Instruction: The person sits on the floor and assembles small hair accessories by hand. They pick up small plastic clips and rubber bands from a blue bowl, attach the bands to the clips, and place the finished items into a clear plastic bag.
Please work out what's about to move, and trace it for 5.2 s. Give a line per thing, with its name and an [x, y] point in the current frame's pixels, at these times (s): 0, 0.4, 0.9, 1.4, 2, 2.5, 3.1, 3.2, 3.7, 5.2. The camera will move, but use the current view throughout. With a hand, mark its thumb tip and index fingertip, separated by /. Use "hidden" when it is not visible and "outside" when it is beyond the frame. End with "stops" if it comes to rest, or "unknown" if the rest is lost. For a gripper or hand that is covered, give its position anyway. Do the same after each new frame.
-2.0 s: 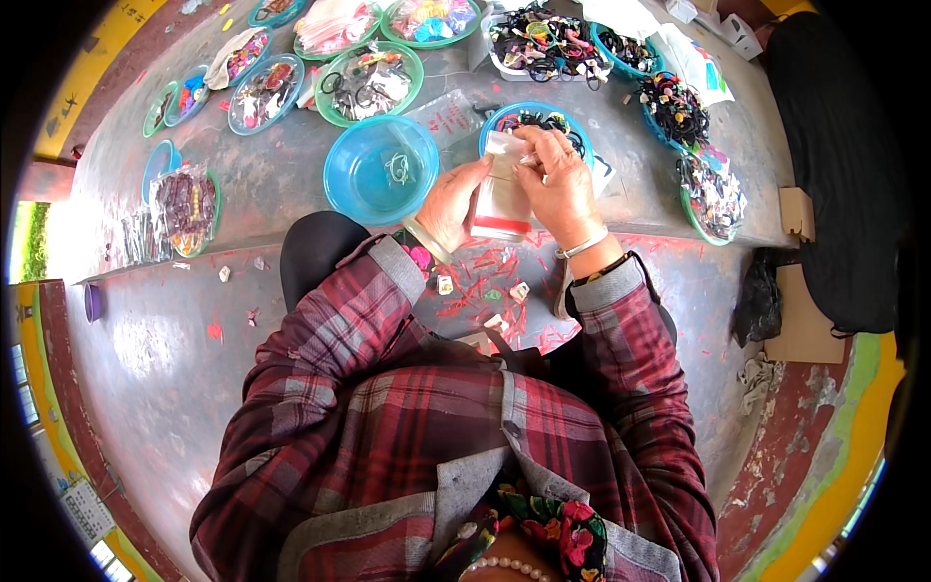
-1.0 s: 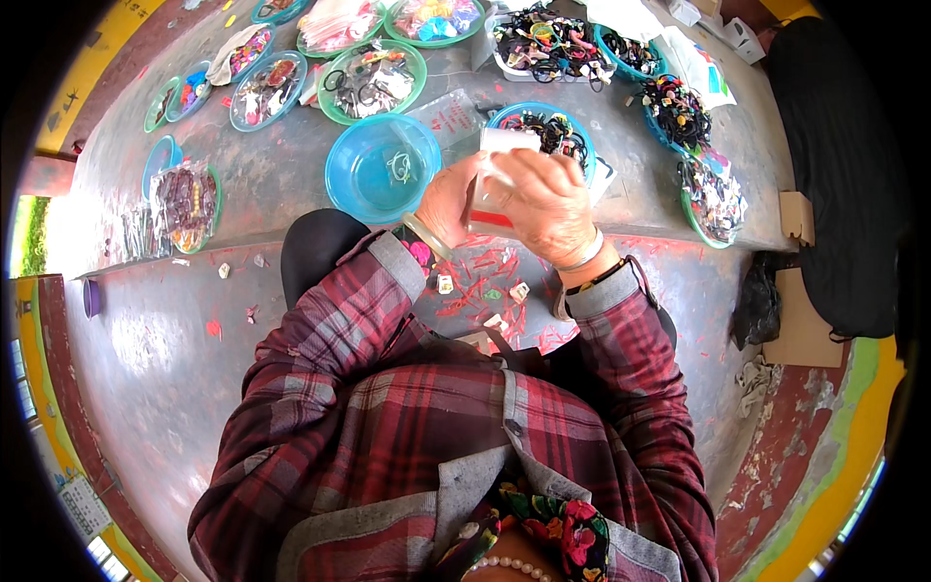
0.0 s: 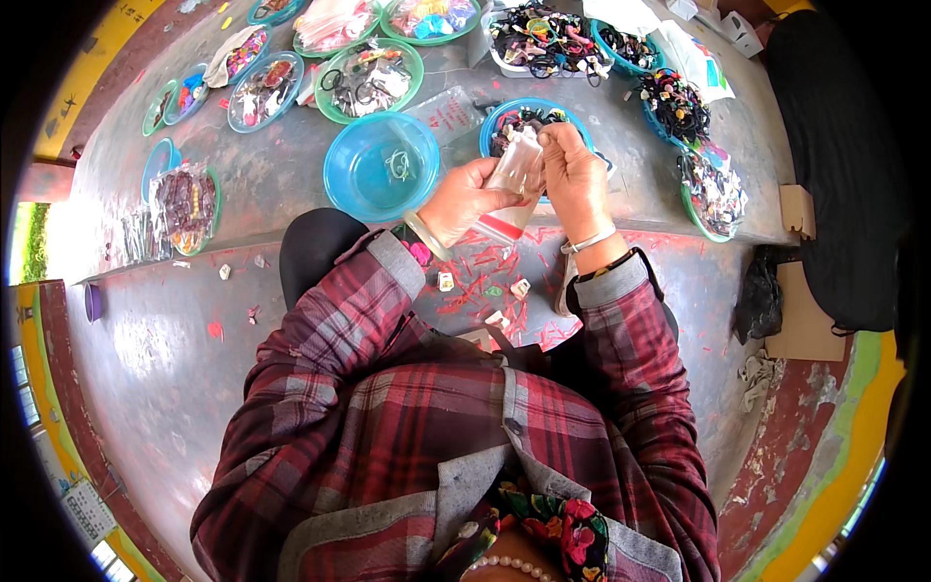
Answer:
stack of clear plastic bags with red strip: [511, 189] [488, 204] [465, 194] [460, 199] stops
single clear plastic bag with red strip: [521, 167] [572, 147] [539, 167] [517, 156] [513, 141] [519, 131] [519, 130] [517, 131] [506, 149] [505, 158]
left hand: [518, 194]/[524, 177] [488, 206]/[493, 194] [458, 198]/[457, 190] [480, 186]/[461, 157] [497, 147]/[502, 152] [501, 153]/[504, 155] [503, 154]/[509, 156] [503, 153]/[508, 156] [504, 157]/[497, 160] [501, 154]/[518, 157]
right hand: [542, 140]/[538, 142] [604, 119]/[595, 120] [574, 137]/[569, 136] [571, 137]/[564, 139] [548, 141]/[531, 151] [522, 165]/[516, 163] [520, 164]/[526, 165] [520, 166]/[525, 165] [517, 167]/[514, 165] [513, 171]/[520, 165]

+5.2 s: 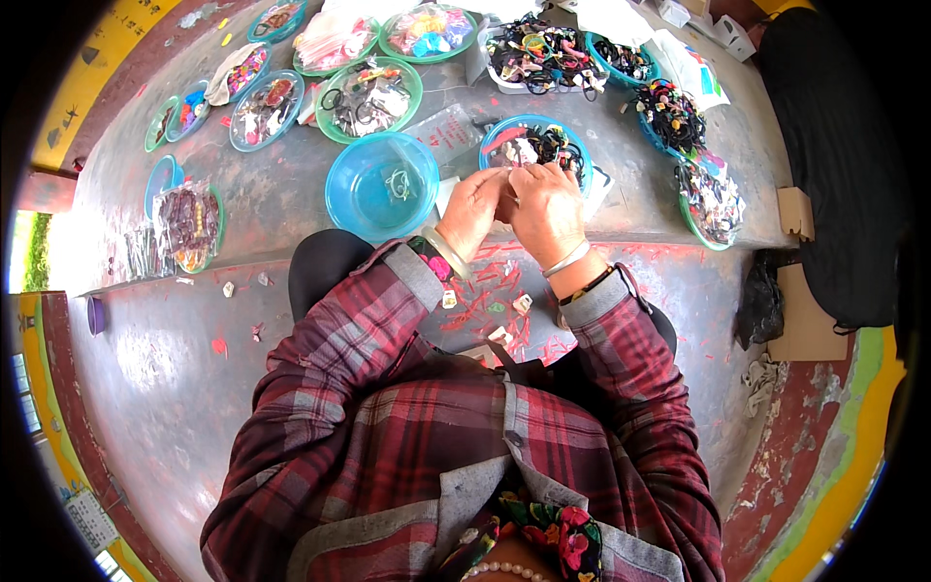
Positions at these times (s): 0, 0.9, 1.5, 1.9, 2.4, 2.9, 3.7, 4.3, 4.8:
single clear plastic bag with red strip: [505, 178] [500, 157] [513, 177] [508, 185] [522, 183] [517, 184] [519, 179] [514, 183] [521, 176]
left hand: [500, 174]/[517, 176] [488, 161]/[502, 166] [508, 182]/[516, 182] [510, 188]/[516, 189] [507, 184]/[509, 184] [502, 173]/[510, 173] [500, 168]/[512, 171] [505, 175]/[516, 172] [502, 166]/[515, 154]
right hand: [512, 191]/[520, 185] [530, 182]/[530, 174] [526, 183]/[524, 169] [524, 186]/[523, 180] [541, 173]/[541, 173] [537, 182]/[530, 183] [538, 174]/[529, 175] [539, 191]/[526, 181] [546, 163]/[525, 173]

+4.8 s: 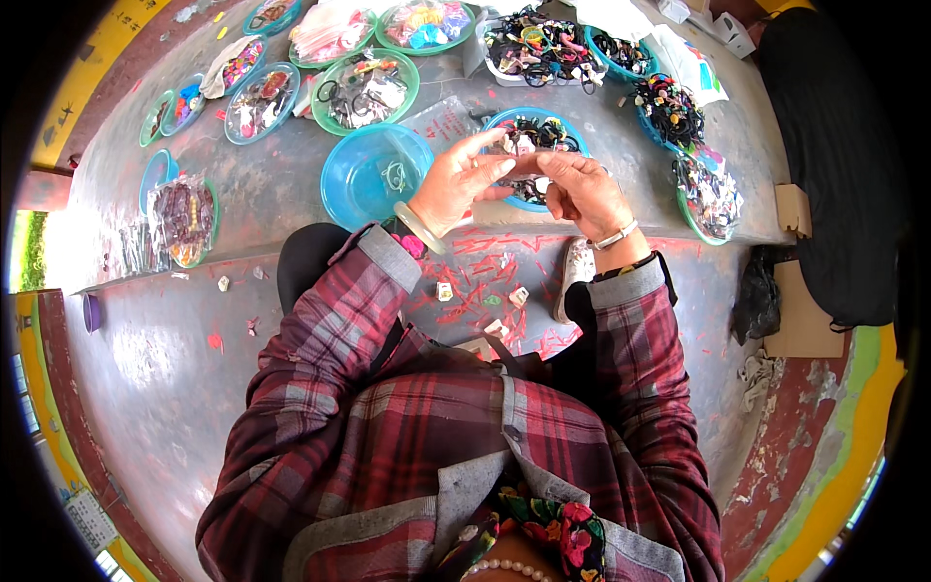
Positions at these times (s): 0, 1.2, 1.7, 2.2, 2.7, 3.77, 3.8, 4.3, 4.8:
single clear plastic bag with red strip: [521, 167] [519, 160] [520, 174] [501, 164] [474, 120] [480, 132] [481, 131] [494, 138] [498, 147]
brown hair tie: hidden hidden hidden hidden hidden [562, 136] [565, 133] [585, 113] [549, 127]
white paper tag: hidden hidden hidden hidden hidden hidden hidden [600, 105] [573, 131]
left hand: [502, 157]/[515, 145] [491, 150]/[502, 146] [508, 176]/[515, 163] [498, 160]/[504, 158] [472, 120]/[472, 115] [469, 132]/[466, 135] [470, 132]/[467, 135] [480, 136]/[483, 137] [497, 143]/[506, 144]
right hand: [547, 155]/[525, 164] [545, 168]/[532, 155] [515, 204]/[506, 194] [514, 189]/[504, 175] [571, 151]/[567, 149] [570, 137]/[573, 132] [571, 134]/[574, 129] [611, 107]/[603, 100] [581, 118]/[562, 111]

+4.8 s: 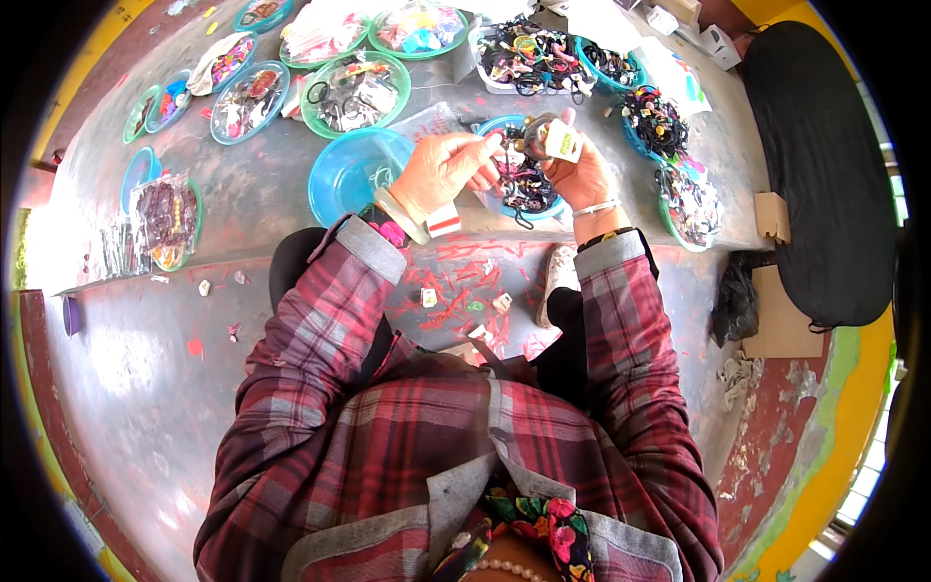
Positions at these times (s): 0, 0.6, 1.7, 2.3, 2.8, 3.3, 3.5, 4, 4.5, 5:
single clear plastic bag with red strip: [493, 157] [487, 158] [483, 168] hidden hidden hidden hidden [487, 182] [491, 182] [493, 171]
brown hair tie: [540, 137] [510, 149] [504, 162] [493, 155] [496, 155] [502, 153] [505, 153] [511, 151] [522, 148] [506, 147]
white paper tag: [563, 141] [503, 143] [490, 155] [489, 152] [488, 144] [487, 153] [489, 155] [531, 131] [523, 132] [499, 132]
left hand: [493, 153]/[500, 153] [496, 167]/[501, 123] [486, 173]/[497, 152] [484, 168]/[497, 147] [486, 161]/[497, 141] [489, 166]/[484, 161] [483, 165]/[483, 165] [490, 157]/[498, 164] [483, 158]/[492, 164] [485, 141]/[500, 148]
right hand: [572, 129]/[553, 121] [524, 147]/[515, 151] [498, 175]/[500, 152] [494, 178]/[501, 156] [502, 164]/[502, 148] [501, 173]/[504, 154] [498, 178]/[501, 164] [531, 139]/[529, 149] [536, 141]/[533, 137] [524, 152]/[521, 136]

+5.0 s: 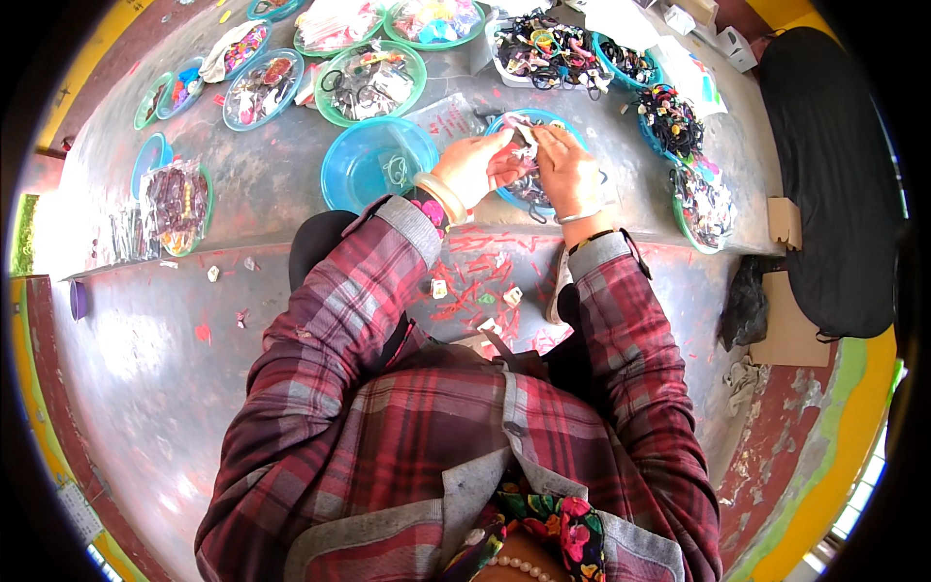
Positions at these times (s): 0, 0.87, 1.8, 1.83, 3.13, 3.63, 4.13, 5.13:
single clear plastic bag with red strip: [509, 163] [507, 159] [489, 154] [488, 154] [455, 116] [466, 120] [490, 125] [523, 163]
brown hair tie: [522, 140] [524, 141] [485, 144] [482, 143] [540, 165] [542, 163] [589, 136] [533, 164]
white paper tag: [516, 124] [526, 134] [544, 144] [564, 138] [504, 273] stops
left hand: [502, 133]/[517, 140] [510, 136]/[519, 140] [487, 133]/[496, 134] [484, 131]/[493, 131] [465, 111]/[481, 123] [472, 116]/[486, 133] [479, 119]/[492, 133] [512, 162]/[520, 153]
right hand: [541, 145]/[538, 129] [544, 152]/[540, 141] [566, 144]/[563, 139] [575, 142]/[572, 136] [549, 184]/[554, 178] [544, 165]/[546, 162] [599, 144]/[588, 128] [534, 165]/[533, 158]

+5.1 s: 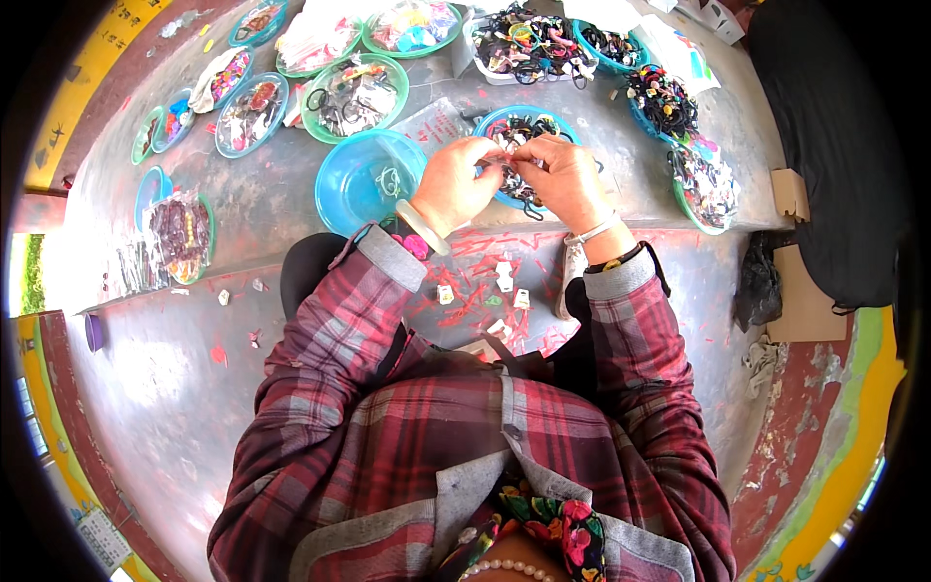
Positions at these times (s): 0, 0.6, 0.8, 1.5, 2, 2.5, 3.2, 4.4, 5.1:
brown hair tie: [516, 163] [524, 174] [519, 181] [539, 200] [537, 192] [535, 193] hidden [530, 160] [521, 167]
left hand: [496, 163]/[503, 154] [502, 161]/[505, 153] [488, 159]/[497, 153] [497, 161]/[510, 145] [499, 163]/[508, 145] [500, 158]/[506, 149] [504, 168]/[505, 165] [485, 160]/[484, 162] [499, 168]/[500, 173]
right hand: [518, 165]/[517, 157] [518, 154]/[512, 152] [510, 160]/[508, 154] [525, 176]/[519, 172] [527, 152]/[525, 156] [522, 156]/[526, 163] [504, 175]/[515, 172] [544, 140]/[533, 140] [526, 161]/[514, 152]

